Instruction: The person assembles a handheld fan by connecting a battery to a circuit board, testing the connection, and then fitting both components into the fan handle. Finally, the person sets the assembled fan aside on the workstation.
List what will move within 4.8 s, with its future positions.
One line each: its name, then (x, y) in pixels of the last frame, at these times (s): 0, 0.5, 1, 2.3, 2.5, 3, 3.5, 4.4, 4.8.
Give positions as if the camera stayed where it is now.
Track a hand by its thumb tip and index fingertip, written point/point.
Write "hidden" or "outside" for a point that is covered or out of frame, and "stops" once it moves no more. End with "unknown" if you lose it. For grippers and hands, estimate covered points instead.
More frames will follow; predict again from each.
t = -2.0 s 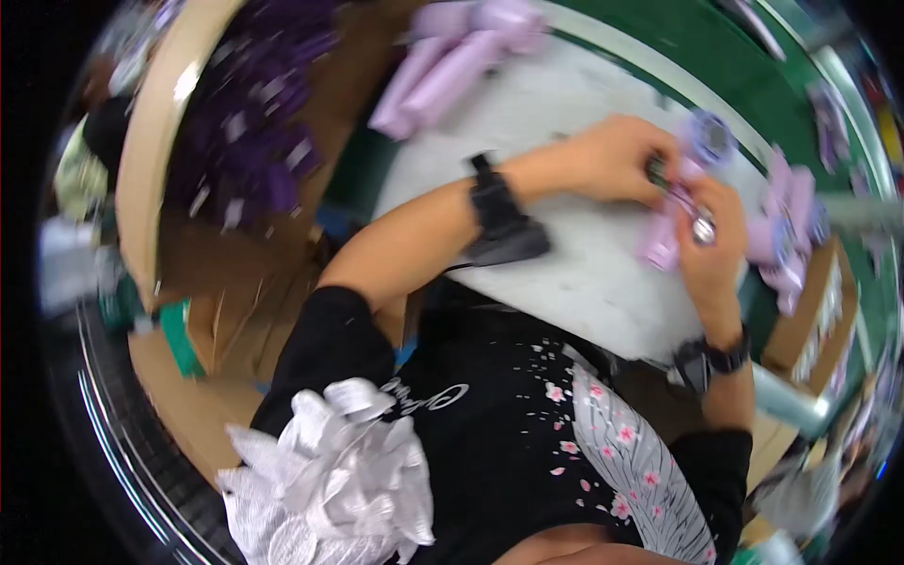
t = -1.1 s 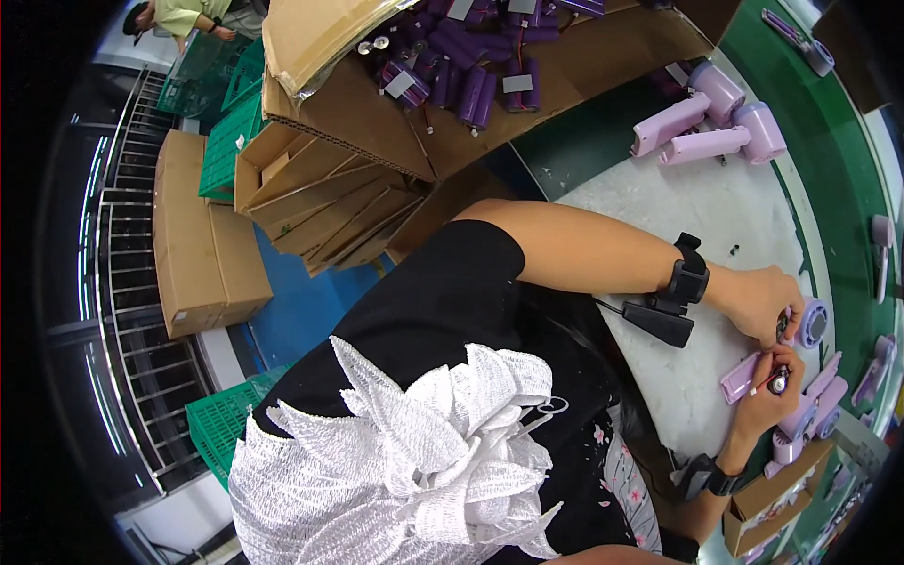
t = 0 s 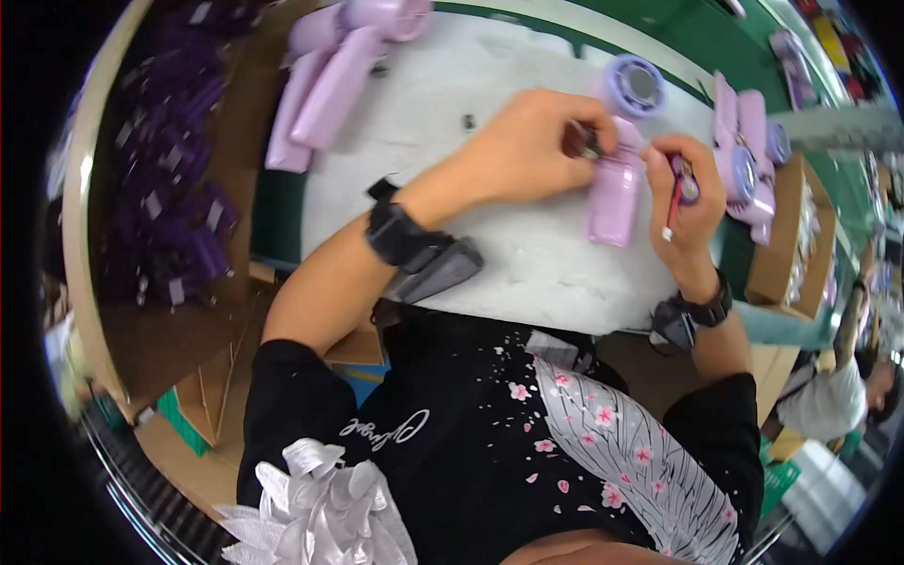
small green circuit board: (585, 143) (568, 140) (567, 150) (565, 141) (572, 138) (584, 135) (597, 140) (612, 144) (617, 146)
purple battery pack: (684, 181) (644, 167) (644, 174) (646, 177) (643, 179) (640, 180) (645, 188) (651, 174) (653, 176)
left hand: (585, 166)/(598, 152) (591, 171)/(578, 158) (584, 146)/(580, 140) (562, 172)/(580, 140) (568, 165)/(584, 135) (570, 161)/(584, 130) (563, 156)/(596, 124) (582, 154)/(587, 133) (585, 156)/(596, 132)
right hand: (644, 162)/(646, 144) (613, 155)/(624, 139) (600, 164)/(605, 155) (604, 169)/(605, 163) (600, 173)/(602, 167) (597, 174)/(602, 169) (603, 172)/(610, 160) (608, 161)/(626, 127) (608, 161)/(624, 128)

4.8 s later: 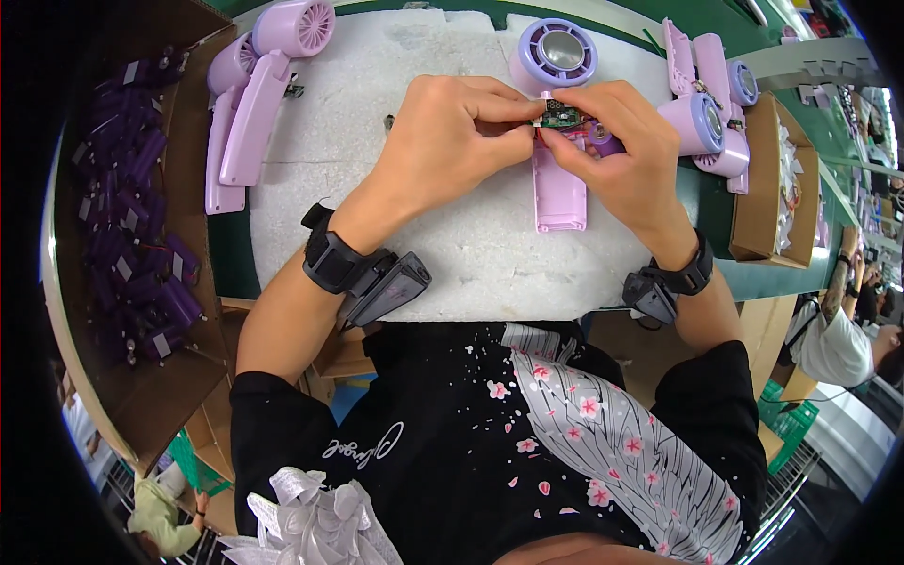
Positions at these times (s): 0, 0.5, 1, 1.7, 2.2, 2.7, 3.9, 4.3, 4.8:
lilac handheld fan with open handle: (557, 130) (549, 135) (552, 135) (551, 129) (551, 131) (552, 125) (518, 110) stops
small green circuit board: (559, 116) (550, 113) (553, 111) (549, 122) (546, 125) (556, 132) (526, 116) (509, 115) (508, 121)
purple battery pack: (605, 141) (600, 132) (608, 136) (609, 144) (610, 147) (611, 142) (585, 143) (572, 143) (567, 155)
left hand: (525, 134)/(535, 106) (532, 134)/(544, 98) (524, 129)/(555, 90) (520, 140)/(556, 100) (527, 136)/(558, 96) (533, 123)/(555, 113) (508, 113)/(528, 99) (482, 133)/(524, 103) (471, 140)/(517, 104)
right hand: (554, 134)/(563, 96) (554, 123)/(567, 96) (565, 115)/(577, 102) (563, 134)/(570, 114) (559, 132)/(566, 110) (566, 148)/(575, 130) (597, 154)/(611, 137) (600, 164)/(606, 155) (618, 181)/(620, 167)

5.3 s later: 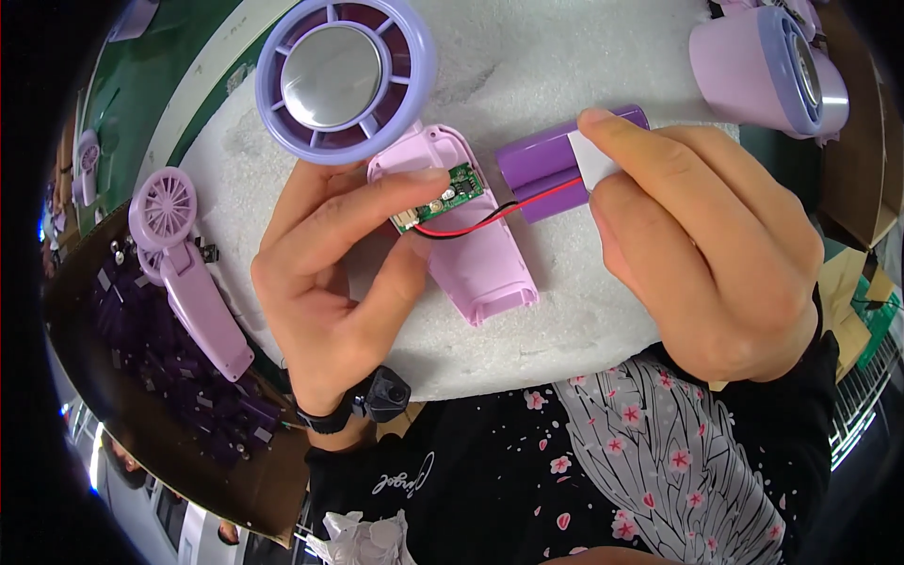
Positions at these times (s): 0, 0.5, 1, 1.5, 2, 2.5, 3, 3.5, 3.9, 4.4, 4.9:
lilac handheld fan with open handle: (424, 162) (423, 157) (342, 214) (399, 214) (379, 177) (366, 171) (372, 231) (361, 260) (360, 266) (365, 249) (350, 277)
small green circuit board: (439, 198) (453, 204) (427, 196) (427, 150) (394, 133) (377, 152) (439, 141) (453, 136) (457, 138) (461, 130) (455, 128)
purple battery pack: (572, 162) (572, 171) (525, 167) (525, 125) (480, 136) (491, 267) (523, 234) (487, 243) (481, 241) (476, 229) (460, 238)
white adhesive backing paper: (592, 158) (592, 162) (545, 152) hidden hidden hidden hidden hidden hidden hidden hidden
left hand: (406, 249)/(426, 185) (430, 253)/(414, 190) (396, 229)/(409, 177) (406, 183)/(426, 127) (378, 169)/(390, 112) (377, 174)/(378, 116) (419, 168)/(418, 116) (426, 168)/(438, 111) (433, 159)/(447, 108) (440, 152)/(456, 101) (468, 187)/(459, 94)
right hand: (632, 202)/(636, 183) (633, 180)/(640, 167) (603, 183)/(596, 178) unknown

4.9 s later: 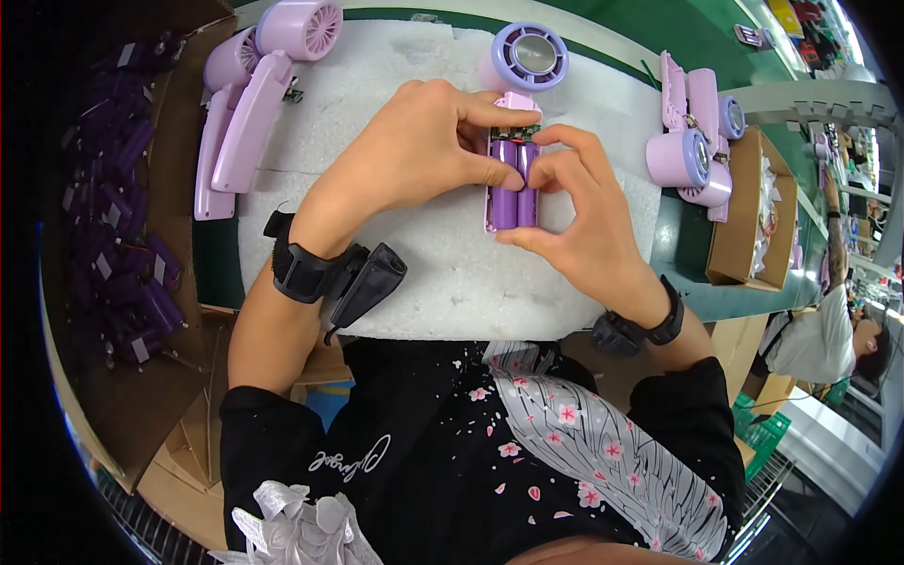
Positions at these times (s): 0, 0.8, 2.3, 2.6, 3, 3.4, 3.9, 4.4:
lilac handheld fan with open handle: (518, 124) (525, 125) outside stops
purple battery pack: (514, 184) (517, 187) outside stops
lilac handheld fan with open handle: (266, 82) (266, 82) (266, 82) (266, 82) (266, 82) (266, 82) (266, 82) (284, 94)
left hand: (498, 177)/(525, 117) (513, 183)/(527, 119) (498, 102)/(507, 66) (510, 105)/(505, 90) (532, 74)/(511, 84) (552, 86)/(529, 92) (490, 42)/(486, 50) (333, 90)/(311, 50)
right hand: (508, 235)/(534, 186) (516, 216)/(526, 139) (557, 60)/(588, 9) (479, 43)/outside outside outside outside (532, 148)/(547, 155)

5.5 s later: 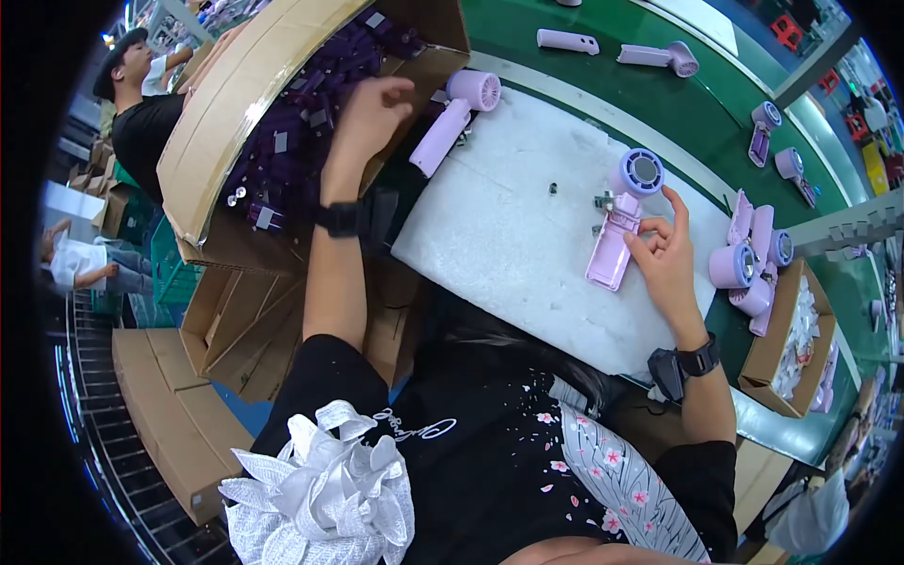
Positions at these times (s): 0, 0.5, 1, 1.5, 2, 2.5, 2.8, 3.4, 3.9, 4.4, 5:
lilac handheld fan with open handle: (624, 215) (609, 212) (615, 206) (615, 206) (644, 210) (640, 211) (638, 213) stops
small green circuit board: (603, 202) (603, 202) (601, 203) (599, 204) (616, 219) (613, 225) (615, 211) (613, 205) (606, 217) (608, 212) (612, 205)
purple battery pack: hidden (373, 81) (627, 249) (636, 242) (641, 253) (637, 253) (642, 260) (680, 257) (655, 258) stops
left hand: (408, 99)/(413, 80) (370, 57)/(367, 53) (611, 222)/(620, 200) (594, 232)/(608, 210) (603, 234)/(621, 219) (595, 219)/(624, 217) (606, 224)/(624, 220) (600, 219)/(615, 216) (632, 213)/(626, 217) (629, 212)/(626, 221) (606, 220)/(623, 212)
right hand: (628, 239)/(659, 188) (614, 238)/(646, 189) (609, 239)/(629, 210) (623, 237)/(636, 227) (628, 243)/(636, 229) (627, 243)/(637, 229) (619, 248)/(638, 235) (650, 243)/(653, 248) (628, 239)/(637, 233) (628, 233)/(632, 221) (625, 234)/(630, 227)

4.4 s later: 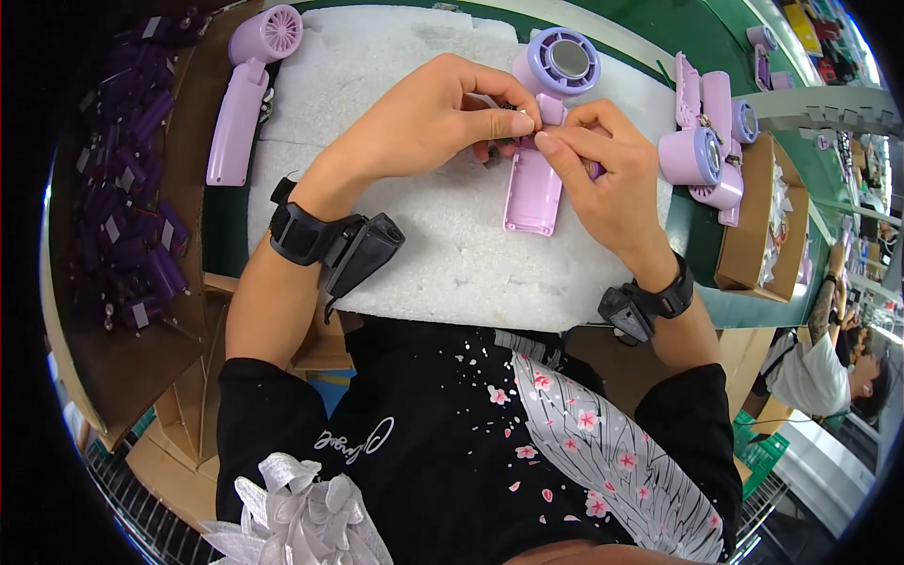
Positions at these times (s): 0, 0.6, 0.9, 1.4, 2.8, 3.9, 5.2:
small green circuit board: (506, 130) (510, 115) (517, 111) (523, 108) (538, 122) (549, 132) (546, 135)
purple battery pack: (593, 165) (587, 165) (581, 166) (579, 168) (584, 158) (611, 154) (605, 156)
left hand: (536, 124)/(535, 133) (507, 140)/(528, 120) (496, 142)/(529, 106) (499, 132)/(525, 102) (497, 127)/(517, 113) (518, 142)/(530, 114) (521, 135)/(536, 116)
right hand: (543, 146)/(544, 128) (539, 147)/(543, 135) (535, 151)/(541, 138) (537, 150)/(544, 139) (532, 139)/(547, 101) (565, 137)/(568, 114) (565, 138)/(565, 116)

